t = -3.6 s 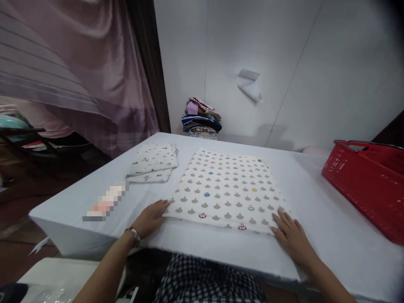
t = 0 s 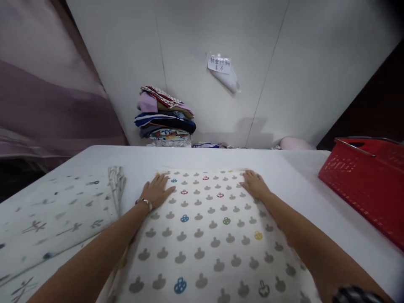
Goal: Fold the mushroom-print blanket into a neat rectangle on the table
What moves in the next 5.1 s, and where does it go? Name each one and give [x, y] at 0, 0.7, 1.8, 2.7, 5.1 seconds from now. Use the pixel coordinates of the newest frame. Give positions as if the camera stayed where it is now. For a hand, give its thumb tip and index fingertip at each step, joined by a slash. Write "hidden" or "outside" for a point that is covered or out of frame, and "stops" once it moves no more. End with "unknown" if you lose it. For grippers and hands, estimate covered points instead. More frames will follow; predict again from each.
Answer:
white mushroom-print blanket: [210, 223] [210, 223] [212, 216] [199, 222] [210, 233]
left hand: [173, 187]/[168, 177] [154, 231]/[149, 212] outside outside outside
right hand: [241, 184]/[242, 175] [295, 246]/[289, 227] [328, 287]/[337, 294] outside/[351, 297] [251, 176]/[251, 172]

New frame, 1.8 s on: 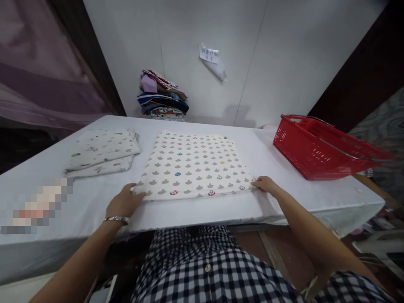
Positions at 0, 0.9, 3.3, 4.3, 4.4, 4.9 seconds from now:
white mushroom-print blanket: [196, 162] [187, 164] [194, 170] [182, 131] [182, 113] [200, 130]
left hand: [143, 190]/[135, 185] [252, 187]/[250, 184] [247, 166]/[246, 167] [160, 65]/[152, 67] [151, 38]/[140, 39] [143, 119]/[141, 119]
right hand: [252, 183]/[256, 186] [258, 183]/[258, 181] [224, 138]/[224, 136] [246, 97]/[247, 95] [246, 77]/[248, 75] [255, 126]/[257, 125]

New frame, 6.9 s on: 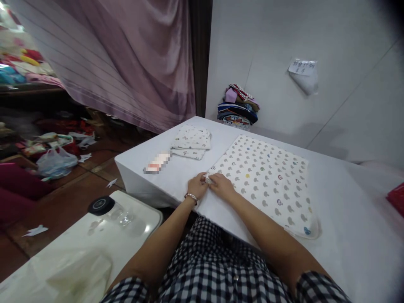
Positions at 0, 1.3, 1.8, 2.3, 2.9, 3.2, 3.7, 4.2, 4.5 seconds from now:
left hand: [206, 184]/[207, 174] [203, 178]/[203, 175] [205, 177]/[204, 177] [229, 194]/[228, 195] [230, 191]/[229, 193] [229, 190]/[228, 193] [229, 190]/[228, 193] [230, 189]/[229, 192] [230, 188]/[228, 189]
right hand: [210, 184]/[207, 180] [223, 188]/[218, 185] [240, 192]/[236, 194] [240, 190]/[237, 192] [239, 193]/[235, 191] [240, 191]/[236, 190] [241, 191]/[235, 189] [237, 196]/[234, 193] [240, 193]/[235, 189]

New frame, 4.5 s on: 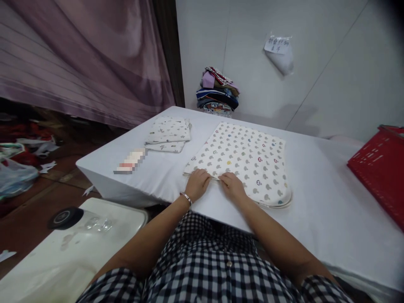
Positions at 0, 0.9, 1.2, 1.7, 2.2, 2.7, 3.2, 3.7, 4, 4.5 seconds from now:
left hand: [210, 178]/[210, 180] [211, 180]/[210, 182] [212, 181]/[210, 184] [213, 179]/[212, 181] [210, 183]/[208, 185] [209, 180]/[208, 182] [194, 178]/[195, 177] [185, 175]/[187, 170] stops

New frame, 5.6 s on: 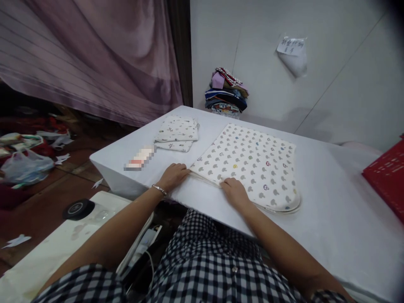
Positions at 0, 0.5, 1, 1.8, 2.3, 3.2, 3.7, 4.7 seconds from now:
left hand: [187, 175]/[189, 174] [187, 175]/[191, 174] [201, 177]/[201, 177] [212, 183]/[213, 185] [212, 184]/[212, 186] [192, 177]/[195, 177] [189, 179]/[195, 174] [219, 185]/[219, 181]

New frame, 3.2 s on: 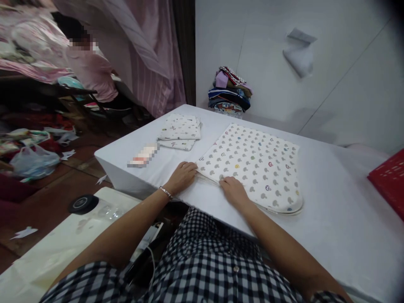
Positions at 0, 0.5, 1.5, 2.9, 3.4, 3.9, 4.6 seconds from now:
white mushroom-print blanket: [254, 162] [255, 162] [252, 158] stops
left hand: [194, 176]/[198, 175] [191, 177]/[197, 172] [221, 184]/[221, 180] stops
right hand: [223, 186]/[220, 185] [223, 186]/[220, 184] [230, 191]/[227, 188] [307, 209]/[299, 210] [304, 215]/[297, 215] [306, 203]/[296, 198] [301, 218]/[292, 211]

